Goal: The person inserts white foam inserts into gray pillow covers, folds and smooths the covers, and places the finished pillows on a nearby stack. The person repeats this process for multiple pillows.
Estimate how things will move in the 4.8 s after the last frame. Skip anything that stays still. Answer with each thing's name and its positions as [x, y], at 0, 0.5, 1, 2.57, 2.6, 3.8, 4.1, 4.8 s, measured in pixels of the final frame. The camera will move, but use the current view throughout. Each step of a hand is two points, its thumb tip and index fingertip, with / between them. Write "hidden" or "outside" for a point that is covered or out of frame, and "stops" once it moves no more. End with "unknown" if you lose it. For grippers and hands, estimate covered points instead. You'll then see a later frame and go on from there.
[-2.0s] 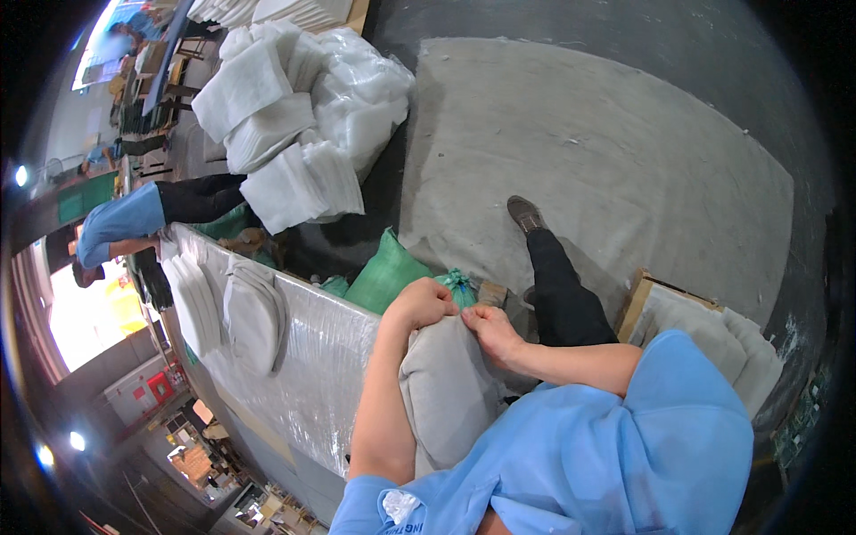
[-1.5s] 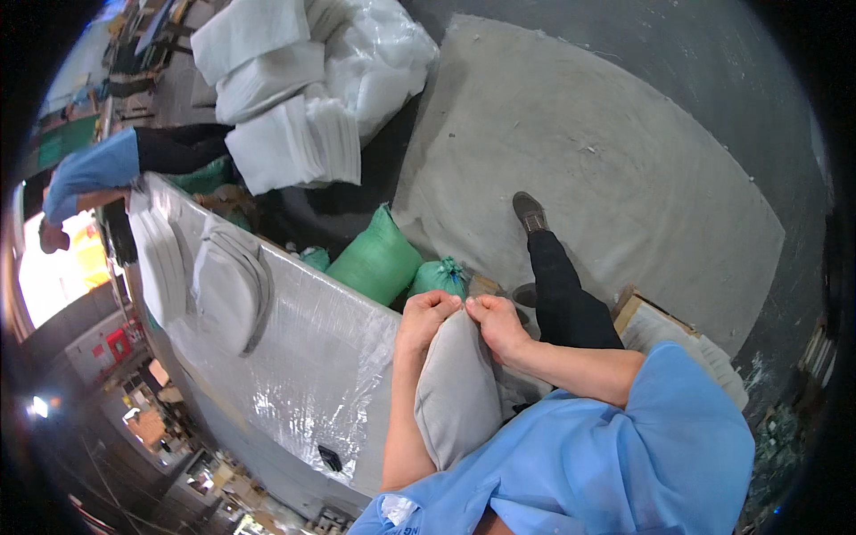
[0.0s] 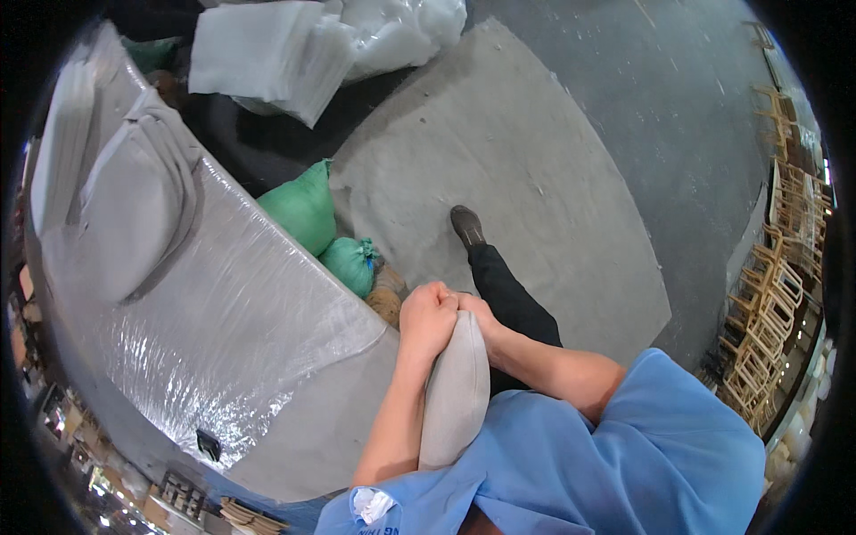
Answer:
gray pillow cover with foam insert: [456, 389] [483, 382] [449, 385] [437, 407] [440, 408] [440, 400] [427, 407] [215, 471]
left hand: [452, 293]/[445, 303] [461, 291]/[453, 299] [423, 289]/[427, 287] [371, 409]/[373, 412] [374, 410]/[376, 414] [373, 428]/[377, 425] [384, 452]/[370, 450] [394, 439]/[371, 432]
right hand: [448, 282]/[433, 302] [454, 277]/[445, 295] [422, 286]/[419, 304] [386, 368]/[394, 343] [385, 367]/[395, 343] [383, 346]/[385, 332] [386, 349]/[377, 316] outside/[222, 482]

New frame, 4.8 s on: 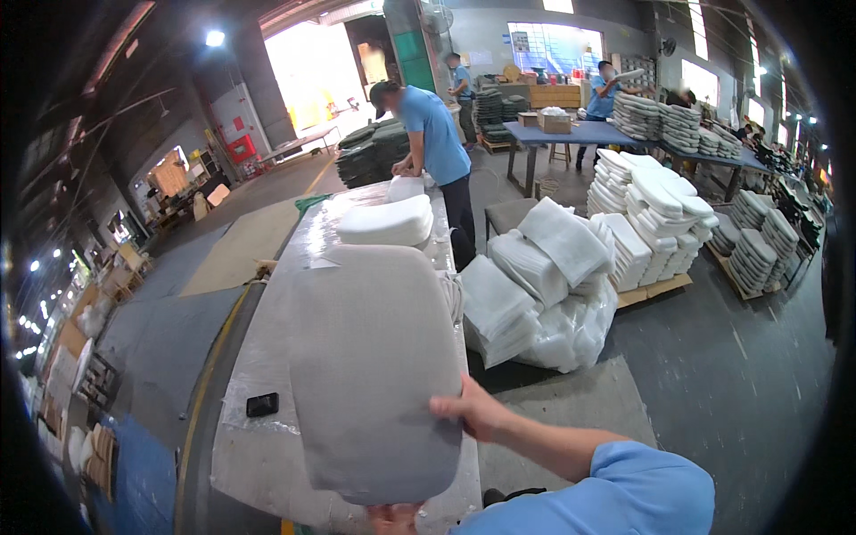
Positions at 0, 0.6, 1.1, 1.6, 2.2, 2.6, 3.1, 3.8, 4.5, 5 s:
gray pillow cover with foam insert: [377, 374] [408, 497] [441, 512] [457, 508] [443, 507] [445, 503] [458, 509] [462, 511] [383, 457] [396, 454]
left hand: [409, 501]/[397, 490] [331, 492]/[357, 489] [404, 503]/[403, 508] [395, 499]/[393, 506] [380, 494]/[379, 501] outside outside outside [272, 425]/[292, 411] [297, 414]/[317, 399]
right hand: [433, 389]/[434, 356] [459, 482]/[415, 477] [469, 494]/[445, 492] [426, 469]/[431, 464] [418, 458]/[425, 455] [491, 417]/[500, 422] [489, 427]/[507, 435] [483, 427]/[500, 437] [470, 499]/[471, 474] [340, 411]/[334, 410]

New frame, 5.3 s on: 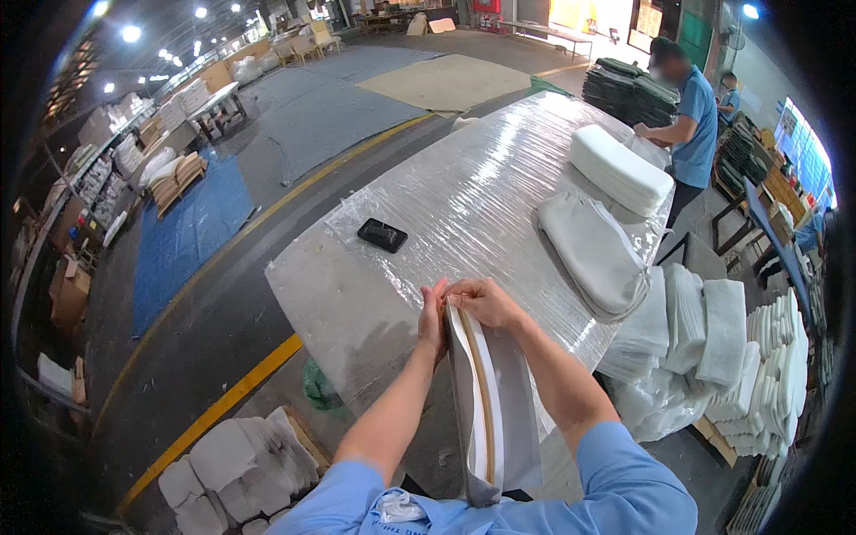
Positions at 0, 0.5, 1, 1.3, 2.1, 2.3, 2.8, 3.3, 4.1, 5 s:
gray pillow cover with foam insert: [488, 399] [480, 402] [486, 407] [497, 404] [479, 379] [472, 372] [462, 357] [449, 383] [464, 372] [467, 381]
left hand: [421, 282]/[447, 276] [423, 262]/[459, 262] [442, 303]/[469, 300] [487, 367]/[502, 375] [462, 333]/[483, 342] [450, 314]/[470, 324] [458, 277]/[474, 305] [531, 280]/[529, 285] [507, 237]/[511, 249] [450, 246]/[481, 273]
right hand: [450, 300]/[445, 299] [449, 314]/[447, 310] [474, 329]/[473, 331] [491, 331]/[490, 335] [462, 342]/[467, 346] [456, 350]/[461, 350] [463, 337]/[465, 339] [434, 339]/[433, 333] [440, 323]/[440, 320] [442, 312]/[438, 305]

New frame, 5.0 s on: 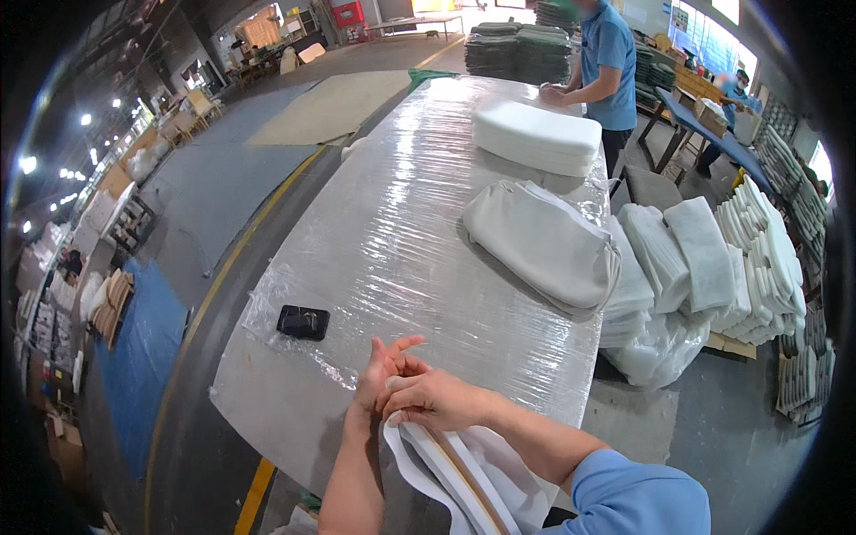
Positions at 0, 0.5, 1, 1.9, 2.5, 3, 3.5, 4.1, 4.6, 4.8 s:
left hand: [369, 334]/[419, 342] [457, 362]/[472, 355] [473, 386]/[474, 371] [480, 394]/[470, 370] [475, 396]/[466, 371] [473, 392]/[463, 371] [468, 390]/[460, 370] [368, 349]/[398, 338] [383, 371]/[426, 367] [376, 371]/[415, 357]
right hand: [392, 424]/[384, 415] [413, 430]/[407, 428] [419, 439]/[412, 441] [419, 441]/[413, 437] [414, 441]/[406, 438] [412, 436]/[400, 432] [404, 432]/[392, 424] [417, 428]/[414, 427] [433, 429]/[427, 430] [441, 418]/[428, 417]

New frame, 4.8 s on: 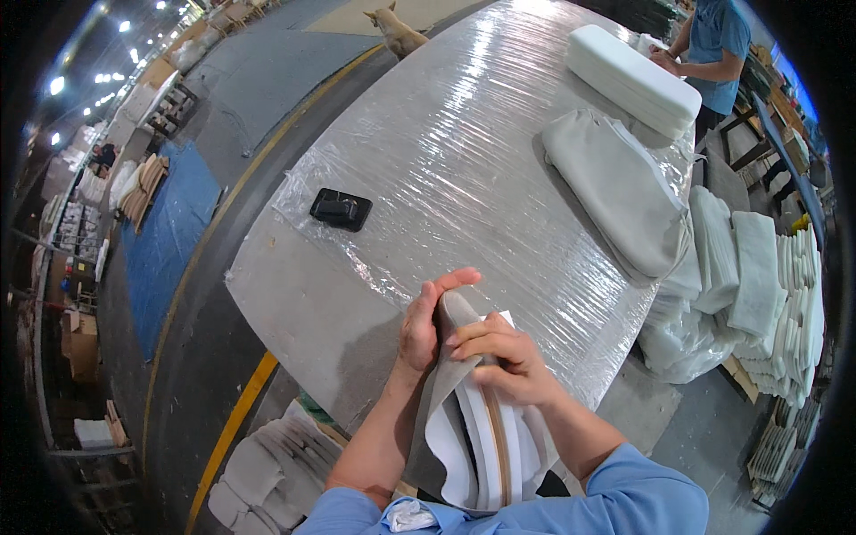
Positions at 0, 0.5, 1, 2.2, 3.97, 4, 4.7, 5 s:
gray pillow cover with foam insert: [484, 417] [486, 404] [480, 411] [498, 429] [472, 425] [474, 424] [485, 430] [457, 449]
left hand: [421, 280]/[468, 273] [409, 253]/[422, 230] [428, 236]/[432, 224] [459, 317]/[456, 307] [448, 261]/[457, 268] [452, 260]/[459, 270] [398, 294]/[404, 289] [312, 383]/[330, 371]
right hand: [486, 357]/[469, 351] [460, 210]/[427, 200] [467, 243]/[443, 202] [464, 314]/[466, 309] [501, 344]/[514, 308] [508, 365]/[519, 330] [519, 506]/[551, 472] [545, 482]/[573, 454]

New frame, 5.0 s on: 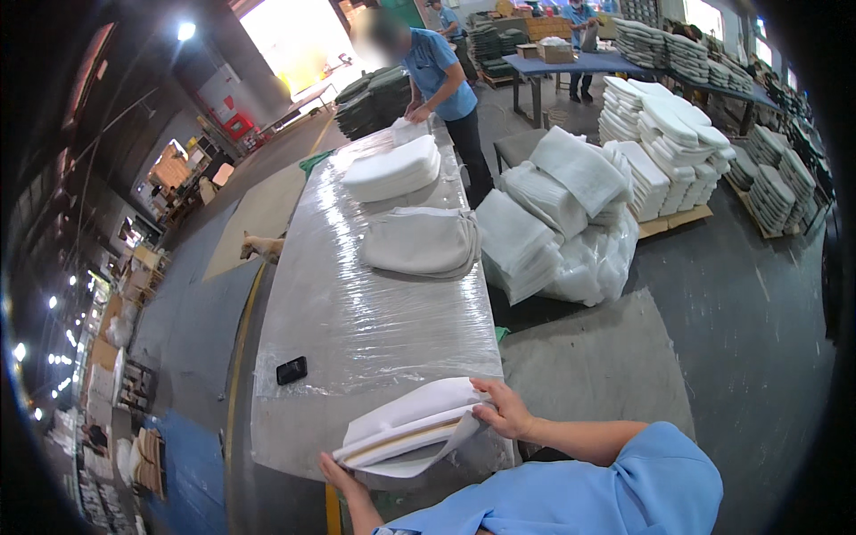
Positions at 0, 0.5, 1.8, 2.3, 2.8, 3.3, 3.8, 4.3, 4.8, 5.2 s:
gray pillow cover with foam insert: [412, 432] [413, 429] [422, 428] [423, 427] [447, 391] [467, 379] [462, 377] [467, 384] [466, 380] [471, 378]
left hand: [316, 449]/[328, 445] [319, 461]/[331, 455] [342, 484]/[356, 478] [347, 494]/[366, 483] [469, 468]/[431, 456] [502, 464]/[450, 439] [479, 451]/[449, 430] [454, 317]/[448, 299] [455, 294]/[453, 291] [451, 300]/[452, 300]
right hand: [476, 408]/[475, 379] [470, 395]/[469, 370] [478, 334]/[453, 346] [481, 330]/[461, 356] [443, 269]/[430, 302] [452, 266]/[447, 304] [461, 269]/[446, 291] [471, 297]/[469, 297] [466, 292]/[471, 298] [464, 282]/[462, 296]

